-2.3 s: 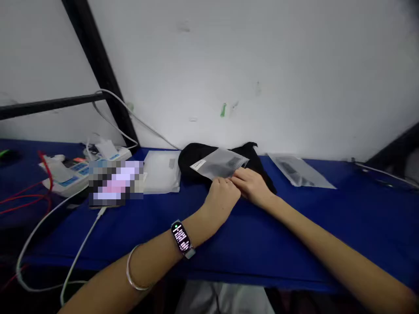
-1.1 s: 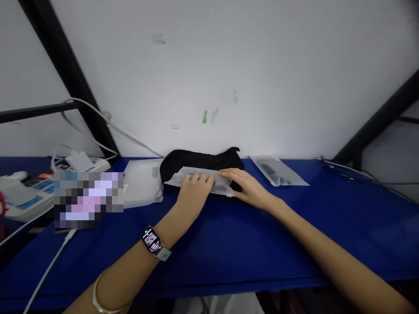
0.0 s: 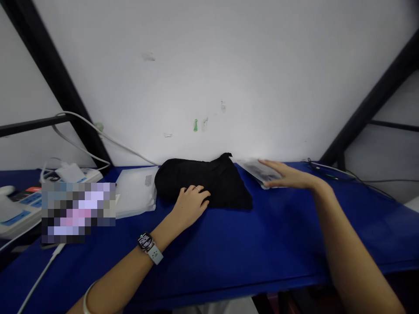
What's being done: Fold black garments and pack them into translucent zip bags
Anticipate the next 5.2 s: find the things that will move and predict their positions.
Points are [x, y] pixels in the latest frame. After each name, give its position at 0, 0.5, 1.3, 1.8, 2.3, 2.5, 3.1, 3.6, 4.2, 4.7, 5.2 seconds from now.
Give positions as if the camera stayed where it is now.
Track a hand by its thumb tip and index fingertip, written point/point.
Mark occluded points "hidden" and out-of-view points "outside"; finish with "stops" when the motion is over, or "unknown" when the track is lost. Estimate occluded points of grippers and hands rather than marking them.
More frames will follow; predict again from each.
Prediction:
black garment: [204, 181] [204, 181] [204, 181] [204, 181] [204, 184] [203, 180] [205, 183] [201, 180] [215, 182] [214, 181] [222, 182]
left hand: [207, 199]/[209, 195] [205, 200]/[210, 195] [206, 200]/[211, 195] [209, 199]/[212, 193] [170, 163]/[168, 164] [169, 158]/[168, 159] [164, 183]/[158, 184] [159, 169]/[156, 170] [217, 171]/[208, 171] [192, 180]/[184, 180] [211, 173]/[209, 168]
right hand: [263, 181]/[256, 161] [255, 168]/[258, 163] [253, 170]/[256, 161] [251, 172]/[249, 164] [226, 156]/[223, 157] [233, 154]/[229, 154] [238, 188]/[232, 180] [233, 176]/[232, 167] [236, 172]/[235, 165] [239, 170]/[238, 162] [239, 171]/[237, 163]

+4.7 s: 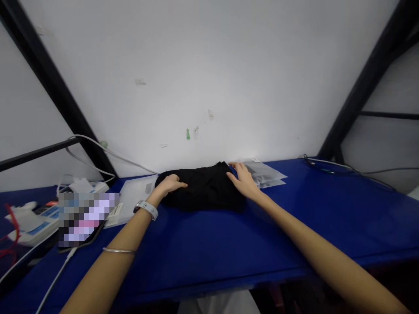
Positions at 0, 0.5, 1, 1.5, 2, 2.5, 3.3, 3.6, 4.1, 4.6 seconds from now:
black garment: [206, 185] [213, 185] [202, 186] [192, 186] [193, 187] [193, 186] [188, 189] [193, 188] [191, 188] [193, 183]
translucent zip bag: [135, 197] [135, 197] [135, 197] [132, 199] [132, 199] [157, 189] [161, 187] [168, 187] [168, 187] [182, 179]
left hand: [187, 185]/[179, 186] [203, 178]/[201, 173] [162, 177]/[160, 179] [152, 188]/[148, 195] [152, 191]/[149, 196] [170, 186]/[171, 188] [176, 183]/[180, 184] [185, 184]/[187, 188] [187, 185]/[190, 188] [189, 189]/[194, 183]
right hand: [229, 172]/[228, 165] [229, 173]/[228, 166] [207, 184]/[209, 167] [173, 205]/[185, 179] [179, 197]/[185, 180] [199, 174]/[195, 173] [181, 200]/[175, 191] [188, 191]/[184, 184] [187, 202]/[182, 199] [192, 191]/[191, 180]

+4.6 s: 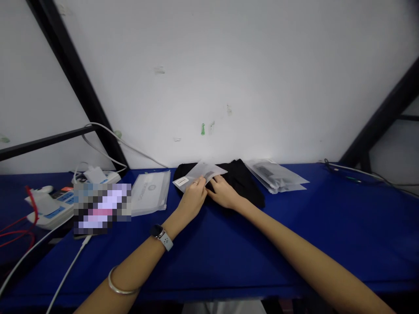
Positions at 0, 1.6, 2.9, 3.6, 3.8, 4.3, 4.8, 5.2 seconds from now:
translucent zip bag: [200, 175] [192, 173] [193, 176] [194, 173] [194, 174] [197, 173] [198, 173] [194, 182]
left hand: [204, 186]/[208, 180] [196, 182]/[200, 178] [188, 196]/[187, 194] [183, 191]/[184, 196] [183, 191]/[183, 194] [186, 190]/[185, 193] [176, 183]/[176, 187] [182, 184]/[194, 177]

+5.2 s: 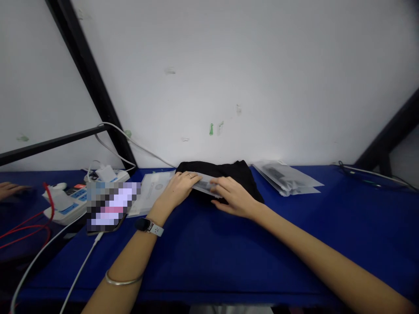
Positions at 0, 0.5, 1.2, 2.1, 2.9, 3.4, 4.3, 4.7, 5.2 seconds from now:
translucent zip bag: [205, 183] [245, 155] [282, 170] [287, 171] stops
black garment: [221, 176] [221, 176] [221, 176] [225, 189] [234, 192] [228, 191] [248, 193] [243, 193] [259, 188]
left hand: [190, 184]/[203, 178] [199, 177]/[206, 159] [211, 201]/[213, 191] [183, 173]/[185, 173] [187, 180]/[187, 178] [178, 180]/[179, 178] [220, 171]/[218, 170] [208, 185]/[196, 185] [232, 179]/[232, 174]
right hand: [214, 200]/[209, 192] [260, 163]/[244, 150] [276, 165]/[272, 158] [246, 167]/[243, 165] [260, 179]/[251, 174] [253, 183]/[254, 182] [251, 177]/[250, 168] stops

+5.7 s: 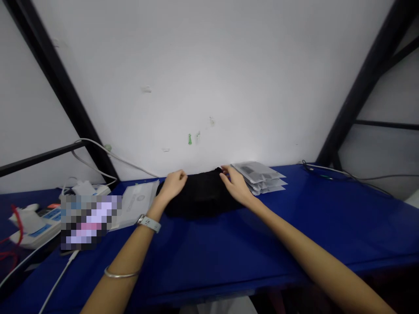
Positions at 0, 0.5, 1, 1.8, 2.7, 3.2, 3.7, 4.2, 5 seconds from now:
black garment: [205, 192] [203, 196] [202, 196] [193, 197] [194, 197] [197, 184] [192, 184] [190, 183] [189, 189]
translucent zip bag: [136, 203] [135, 203] [134, 203] [166, 193] [172, 192] [186, 182] [182, 184] [181, 183] [176, 188]
left hand: [186, 177]/[188, 181] [154, 194]/[151, 196] [147, 191]/[146, 197] [183, 189]/[182, 193] [188, 188]/[192, 191] [192, 197]/[196, 195] [192, 193]/[198, 186] [188, 190]/[193, 189] [186, 206]/[184, 205]
right hand: [221, 174]/[219, 166] [192, 209]/[199, 185] [205, 187]/[203, 188] [196, 215]/[185, 200] [187, 204]/[185, 203] [194, 188]/[192, 180] [192, 196]/[191, 198] [188, 190]/[188, 192] [197, 197]/[195, 197]

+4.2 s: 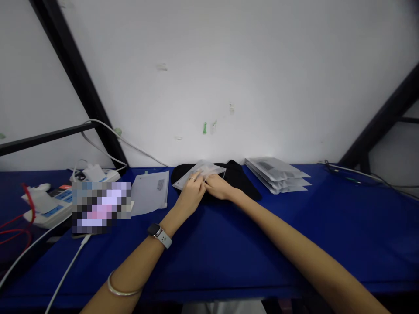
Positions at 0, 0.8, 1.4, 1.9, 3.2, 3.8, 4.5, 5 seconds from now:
translucent zip bag: [199, 174] [196, 180] [198, 185] [197, 172] hidden [280, 167] stops
black garment: [228, 179] [228, 179] [228, 179] [228, 179] [228, 179] [228, 179] [225, 227] [221, 192]
left hand: [202, 183]/[207, 182] [201, 199]/[199, 199] [208, 198]/[207, 204] [175, 154]/[171, 158] [186, 170]/[187, 174] [168, 185]/[164, 185] [179, 188]/[180, 185] [175, 170]/[176, 170]
right hand: [201, 182]/[200, 184] [212, 191]/[210, 190] [222, 180]/[222, 184] [225, 173]/[223, 162] unknown

